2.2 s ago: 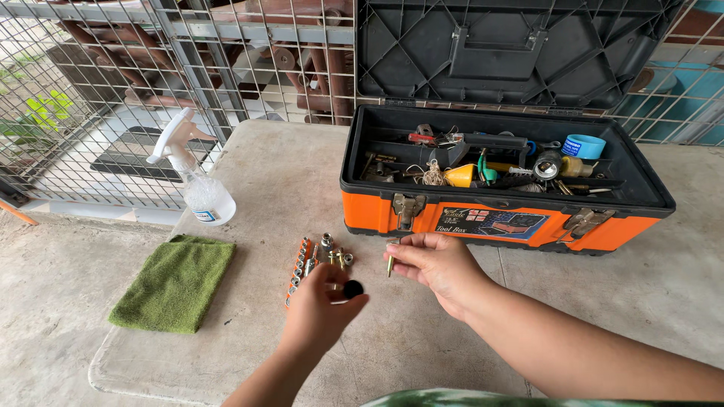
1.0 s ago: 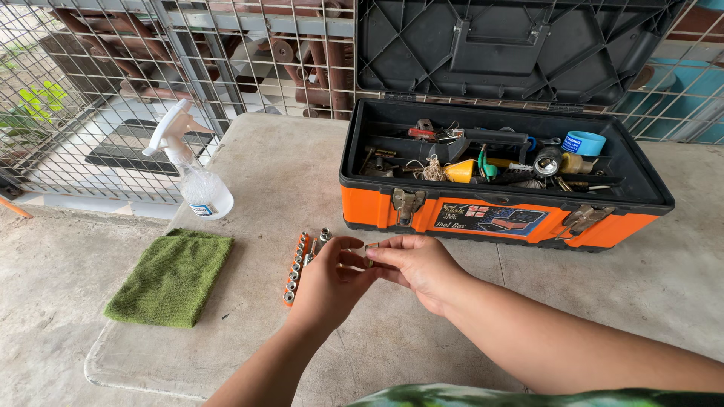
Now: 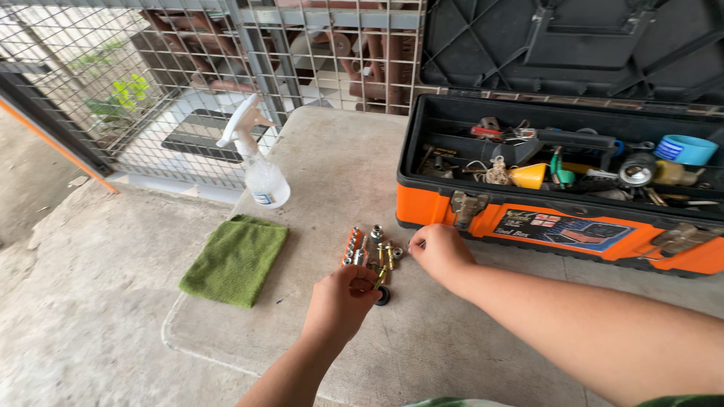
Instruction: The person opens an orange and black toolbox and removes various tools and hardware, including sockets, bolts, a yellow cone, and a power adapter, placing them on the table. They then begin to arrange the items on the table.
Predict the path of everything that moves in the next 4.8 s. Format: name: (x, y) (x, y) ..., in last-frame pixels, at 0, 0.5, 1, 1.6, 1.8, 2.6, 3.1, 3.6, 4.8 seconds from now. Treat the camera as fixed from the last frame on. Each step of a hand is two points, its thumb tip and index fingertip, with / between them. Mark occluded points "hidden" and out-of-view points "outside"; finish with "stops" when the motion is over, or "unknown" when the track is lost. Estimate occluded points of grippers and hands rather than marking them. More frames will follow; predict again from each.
long brass bolt: (381, 277) (370, 270) (379, 267) (389, 264) (396, 259) (416, 271) (398, 271) stops
left hand: (377, 294)/(372, 279) (367, 284)/(361, 272) (377, 270)/(376, 260) (381, 272)/(374, 257) (389, 265)/(381, 249) (392, 270)/(395, 261) (366, 306)/(358, 294) (366, 306)/(365, 291) (387, 309)/(384, 289)
right hand: (411, 248)/(412, 248) (398, 235)/(398, 236) (405, 260)/(402, 245) (402, 264)/(392, 245) (402, 264)/(398, 255) (423, 278)/(422, 280) (402, 279)/(404, 282) (414, 287)/(414, 289) (453, 304)/(448, 305)

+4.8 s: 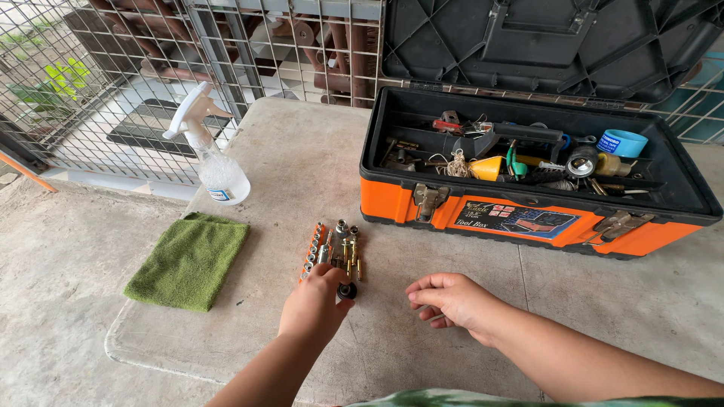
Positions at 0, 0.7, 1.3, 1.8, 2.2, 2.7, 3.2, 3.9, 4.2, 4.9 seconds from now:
black round socket cap: (346, 291) (300, 233) stops
small metal nut: hidden hidden hidden hidden (373, 187) hidden hidden (297, 246) stops
left hand: (350, 305)/(346, 285) (302, 240)/(295, 228) (365, 264)/(363, 248) (390, 286)/(390, 273) (386, 213)/(373, 187) (326, 230)/(322, 223) (302, 247)/(293, 243) (365, 254)/(362, 256) (371, 248)/(368, 248) (374, 202)/(371, 187)
right hand: (414, 295)/(410, 297) (412, 293)/(408, 294) (420, 144)/(416, 137) (411, 156)/(403, 150) (383, 195)/(380, 181) (370, 235)/(362, 211) (393, 222)/(386, 208) (405, 145)/(410, 136) (402, 148)/(406, 148) (395, 198)/(388, 199)

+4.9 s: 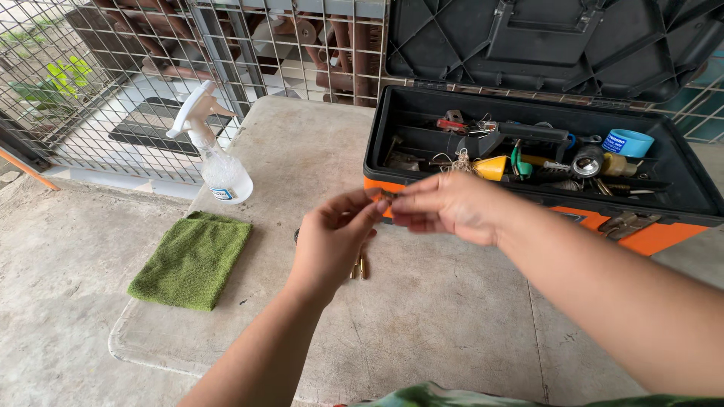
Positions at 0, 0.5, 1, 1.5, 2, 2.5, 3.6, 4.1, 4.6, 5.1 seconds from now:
short brass bolt: (387, 196) (379, 261) (371, 264) (367, 272) stops
small brass bit: hidden hidden hidden hidden (371, 282) (379, 261) hidden hidden hidden hidden
left hand: (380, 205)/(377, 189) (361, 263)/(363, 268) (351, 284)/(350, 292) (354, 282)/(350, 287) (368, 274)/(358, 276) (363, 282)/(356, 279) (397, 245)/(396, 248) (400, 250)/(399, 252) (401, 256)/(400, 256) (394, 258)/(393, 258)
right hand: (401, 201)/(393, 202) (387, 269)/(384, 276) (373, 272)/(379, 270) (373, 276)/(374, 265) (375, 298)/(367, 279) (377, 278)/(379, 255) (464, 170)/(465, 152) (483, 179)/(491, 158) (505, 170)/(510, 151) (501, 184)/(502, 161)

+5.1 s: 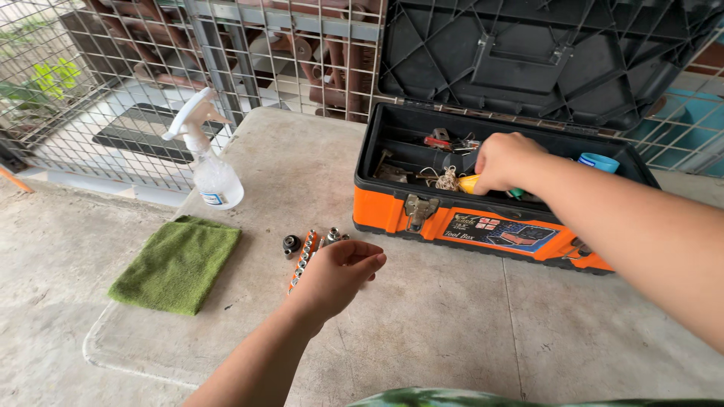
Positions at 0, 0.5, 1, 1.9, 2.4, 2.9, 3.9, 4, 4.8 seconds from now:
yellow cone plumb bob: (469, 183) (497, 151) (579, 140) (721, 164) (480, 317) (457, 319) stops
left hand: (381, 258)/(380, 259) (423, 208)/(405, 180) (528, 280)/(523, 278) (382, 310)/(381, 335) (433, 276)/(433, 290) (441, 274)/(443, 282) (427, 260)/(415, 248) (432, 242)/(414, 209) (440, 307)/(425, 336)
right hand: (481, 194)/(482, 173) (516, 140)/(508, 139) (596, 99)/(563, 125) outside/(702, 142) (461, 312)/(468, 302) (465, 219)/(442, 238) (472, 209)/(472, 252) (457, 258)/(470, 299) (492, 183)/(467, 162)

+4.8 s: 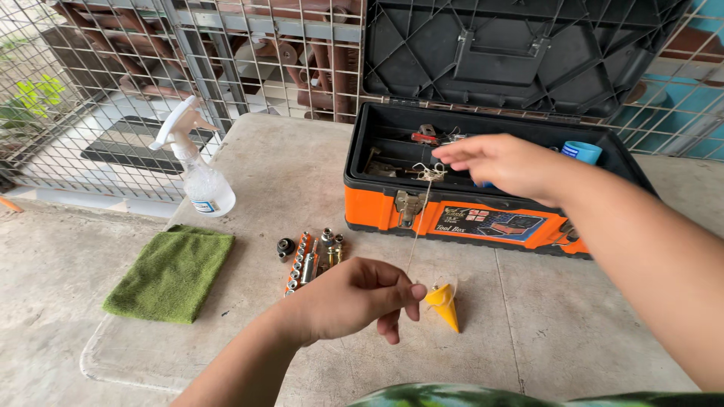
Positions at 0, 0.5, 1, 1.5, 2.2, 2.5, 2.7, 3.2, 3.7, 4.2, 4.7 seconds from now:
tangled string bundle: (431, 173) (489, 139) (584, 172) (482, 187) (507, 306) (513, 308) (522, 302) (566, 317) (575, 312) (613, 323) (608, 376)
left hand: (422, 292)/(410, 322) (381, 286)/(371, 313) (363, 280)/(356, 287) (453, 237)/(454, 238) (405, 258)/(410, 273) (412, 240)/(412, 256) (368, 266)/(370, 284) (430, 257)/(429, 277) (424, 268)/(427, 286) (424, 241)/(435, 252) (499, 253)/(512, 261)
right hand: (469, 174)/(445, 156) (509, 104)/(499, 115) (600, 112)/(584, 126) (495, 121)/(480, 134) (465, 260)/(450, 238) (486, 205)/(473, 217) (661, 144)/(645, 146) (465, 281)/(446, 233) (602, 178)/(584, 189) (683, 250)/(661, 237) (511, 290)/(490, 265)

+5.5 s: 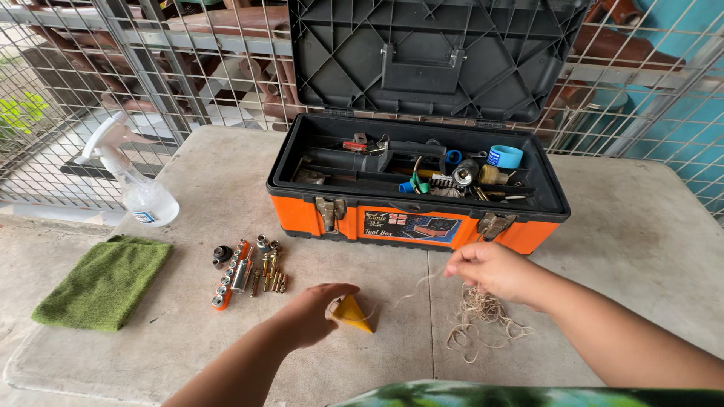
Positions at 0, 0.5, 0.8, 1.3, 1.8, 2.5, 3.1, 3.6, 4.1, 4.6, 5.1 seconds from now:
yellow cone plumb bob: (352, 313) (366, 312) (357, 282) (364, 268) (368, 277) (410, 287) (366, 247) (373, 248) (373, 247) (376, 240) (373, 240)
tangled string bundle: (481, 309) (473, 297) (470, 331) (486, 317) (489, 318) (497, 324) (507, 352) (498, 342) (487, 351) stops
left hand: (333, 326)/(358, 287) (362, 332)/(362, 297) (346, 293)/(345, 272) (370, 284)/(360, 252) (369, 298)/(366, 261) (393, 316)/(395, 269) (363, 275)/(359, 252) (375, 281)/(361, 252) (373, 278)/(358, 249) (379, 272)/(364, 244) (375, 273)/(365, 244)
right hand: (449, 271)/(445, 278) (382, 328)/(377, 278) (408, 288)/(409, 309) (403, 266)/(405, 290) (401, 271)/(404, 288) (399, 243)/(413, 262) (377, 307)/(386, 327) (416, 219)/(398, 216) (393, 236)/(379, 240) (421, 213)/(409, 215) (400, 227)/(375, 233)

